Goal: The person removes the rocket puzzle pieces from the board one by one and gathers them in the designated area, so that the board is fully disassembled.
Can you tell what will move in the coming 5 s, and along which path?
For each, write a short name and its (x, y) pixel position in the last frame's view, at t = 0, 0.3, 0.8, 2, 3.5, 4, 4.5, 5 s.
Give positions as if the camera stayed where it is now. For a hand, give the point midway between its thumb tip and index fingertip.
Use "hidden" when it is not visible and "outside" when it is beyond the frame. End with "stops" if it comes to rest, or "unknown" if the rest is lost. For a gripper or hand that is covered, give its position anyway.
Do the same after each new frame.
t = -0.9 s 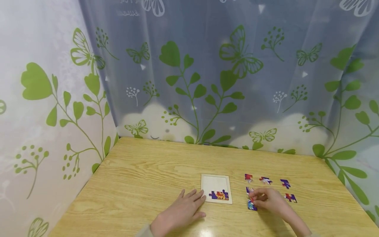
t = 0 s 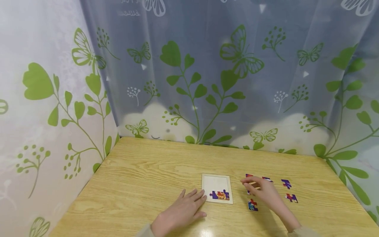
purple and orange-red puzzle piece: (217, 195) (217, 195) (217, 195) (217, 195) (229, 190) (246, 191) (265, 198) (272, 207)
right hand: (239, 180) (231, 178) (221, 183) (219, 191) (228, 182) (243, 184) (262, 192) (269, 199)

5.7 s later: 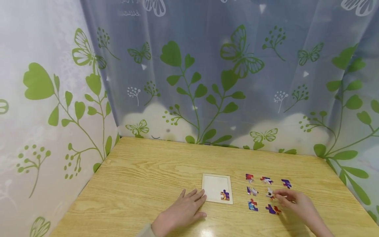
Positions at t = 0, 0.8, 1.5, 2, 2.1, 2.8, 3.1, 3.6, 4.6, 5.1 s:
purple and yellow corner puzzle piece: (225, 196) (225, 196) (225, 196) (225, 195) (225, 195) (225, 195) (225, 195) (228, 189) (269, 191) (287, 199)
right hand: (269, 190) (245, 181) (225, 186) (222, 191) (222, 192) (223, 186) (223, 189) (225, 182) (265, 182) (283, 189)

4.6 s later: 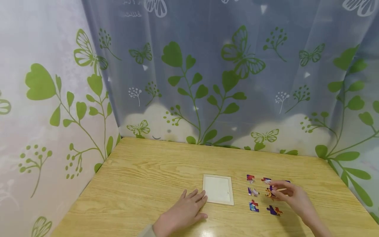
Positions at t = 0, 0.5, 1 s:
purple and yellow corner puzzle piece: (270, 192) (289, 200) (295, 212)
right hand: (266, 183) (284, 190) (290, 203)

